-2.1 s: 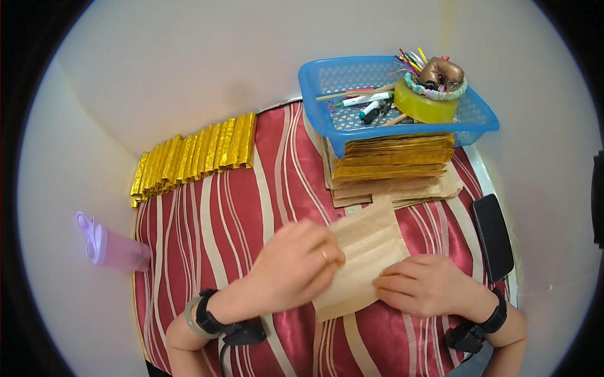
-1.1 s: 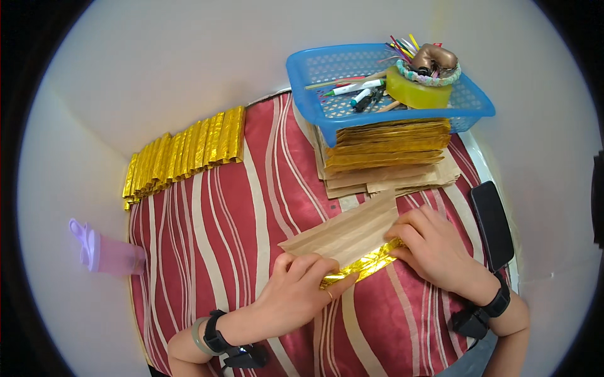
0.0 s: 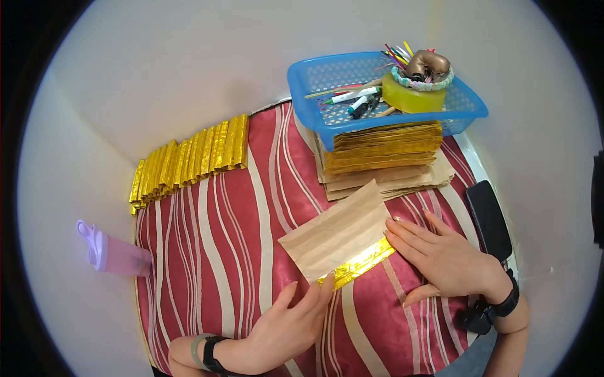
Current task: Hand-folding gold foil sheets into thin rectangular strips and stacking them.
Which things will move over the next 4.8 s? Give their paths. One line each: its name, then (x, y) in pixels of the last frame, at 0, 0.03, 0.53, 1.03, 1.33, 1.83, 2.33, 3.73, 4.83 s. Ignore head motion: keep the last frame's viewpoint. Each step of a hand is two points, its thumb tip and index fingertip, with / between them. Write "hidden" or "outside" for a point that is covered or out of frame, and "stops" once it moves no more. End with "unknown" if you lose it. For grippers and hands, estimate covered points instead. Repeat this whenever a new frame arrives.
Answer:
gold foil sheet with tan paper backing: (338, 236) (338, 235) (367, 267) (363, 323) (367, 267) (363, 266) (357, 257) (361, 256) (354, 260)
left hand: (308, 317)/(324, 290) (307, 318)/(323, 291) (317, 278)/(310, 242) (335, 312)/(353, 301) (333, 294)/(339, 284) (346, 315)/(340, 297) (344, 297)/(337, 269) (308, 284)/(327, 276) (328, 317)/(329, 309)
right hand: (401, 309)/(394, 234) (402, 310)/(394, 234) (380, 353)/(385, 329) (379, 306)/(359, 280) (389, 255)/(382, 221) (403, 293)/(395, 262) (396, 270)/(388, 251) (397, 282)/(393, 274) (391, 316)/(392, 311)

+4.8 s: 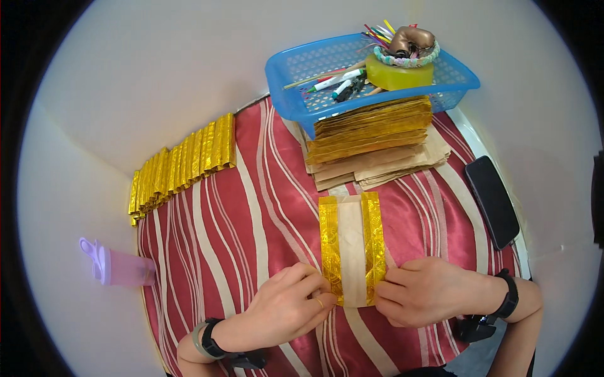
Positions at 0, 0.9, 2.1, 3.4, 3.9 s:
gold foil sheet with tan paper backing: (352, 250) (350, 246) (378, 294) (353, 280) (347, 269)
left hand: (330, 311)/(330, 302) (315, 303)/(340, 298) (328, 280)/(334, 241) (312, 262)/(324, 252) (298, 255)/(316, 236)
right hand: (395, 306)/(395, 301) (389, 297)/(382, 292) (389, 268)/(366, 242) (452, 255)/(471, 180) (355, 285)/(343, 224)

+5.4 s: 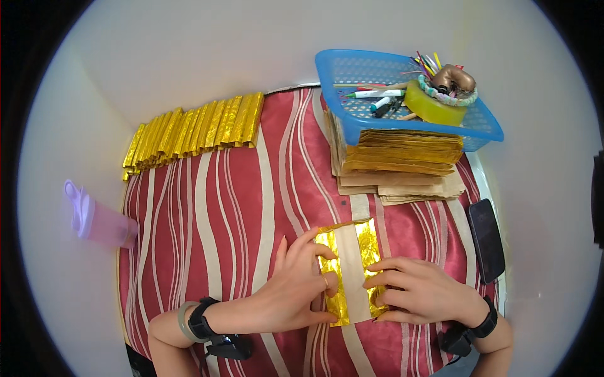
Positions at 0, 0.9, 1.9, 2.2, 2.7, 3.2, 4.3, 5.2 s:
gold foil sheet with tan paper backing: (351, 271) (355, 262) (361, 252) (362, 252) (361, 254) (361, 252) stops
left hand: (334, 319)/(330, 293) (335, 316)/(348, 306) (317, 269)/(323, 257) (318, 271)/(315, 250) (319, 287)/(312, 269) (317, 294)/(315, 279) (318, 280)/(308, 274) (307, 297)/(325, 281)
right hand: (380, 321)/(384, 302) (385, 307)/(381, 299) (406, 259)/(405, 240) (406, 260)/(406, 235) (406, 274)/(412, 252) (406, 277)/(409, 270) (397, 269)/(407, 260) (408, 287)/(398, 270)

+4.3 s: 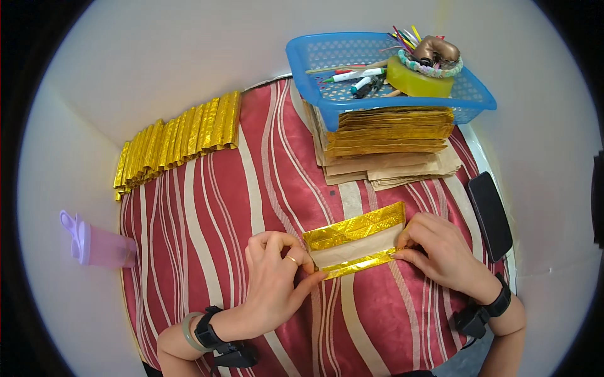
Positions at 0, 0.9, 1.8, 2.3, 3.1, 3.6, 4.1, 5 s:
gold foil sheet with tan paper backing: (356, 242) (354, 241) (356, 240) (356, 233) (355, 229) (356, 237) stops
left hand: (317, 276)/(305, 271) (308, 295)/(324, 276) (317, 281)/(321, 272) (313, 262)/(315, 255) (310, 239)/(307, 226) (307, 240)/(311, 231) (303, 274)/(313, 266) (315, 256)/(336, 246)
right hand: (398, 256)/(407, 246) (411, 273)/(398, 257) (404, 255)/(408, 247) (406, 242)/(405, 237) (396, 212)/(398, 202) (404, 223)/(401, 212) (416, 244)/(410, 235) (405, 248)/(394, 234)

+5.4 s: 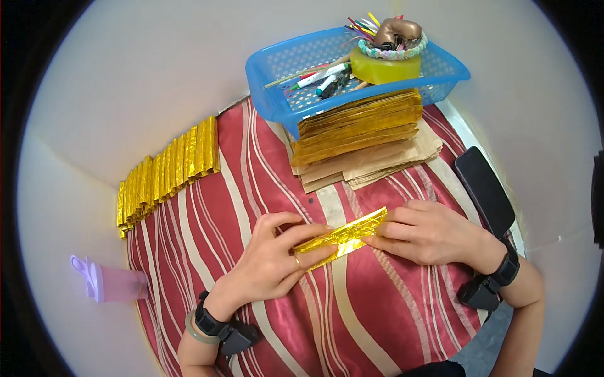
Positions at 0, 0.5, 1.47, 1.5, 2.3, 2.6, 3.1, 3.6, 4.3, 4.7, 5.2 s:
left hand: (305, 260)/(334, 249) (301, 266)/(340, 259) (275, 283)/(317, 260) (276, 283)/(317, 259) (306, 275)/(309, 267) (309, 278)/(309, 271) (303, 279)/(309, 275) (318, 305)/(320, 262) (310, 295)/(320, 258) (307, 293)/(318, 256) (316, 271)/(318, 254)
right hand: (390, 248)/(377, 238) (391, 265)/(371, 233) (388, 280)/(378, 206) (389, 280)/(379, 206) (360, 305)/(329, 244) (366, 309)/(331, 247) (368, 309)/(327, 254) (366, 310)/(329, 252) (347, 312)/(335, 228) (369, 298)/(353, 218) (384, 283)/(370, 213)

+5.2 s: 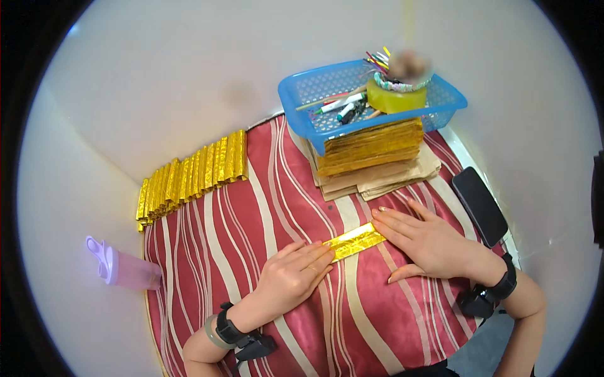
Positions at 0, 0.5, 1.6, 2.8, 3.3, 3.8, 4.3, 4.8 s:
gold foil sheet with tan paper backing: (352, 242) (354, 247) (349, 252) (355, 252) stops
left hand: (329, 270)/(332, 254) (315, 249)/(320, 243) (306, 281)/(314, 270) (323, 275)/(316, 270) (331, 284)/(343, 269) (320, 293)/(341, 269) (297, 294)/(318, 276) (299, 277)/(307, 259)
right hand: (388, 282)/(378, 220) (402, 244)/(395, 237) (396, 256)/(393, 250) (395, 252)/(400, 243) (402, 266)/(382, 250) (406, 274)/(381, 251) (404, 272)/(382, 252) (396, 285)/(388, 273)

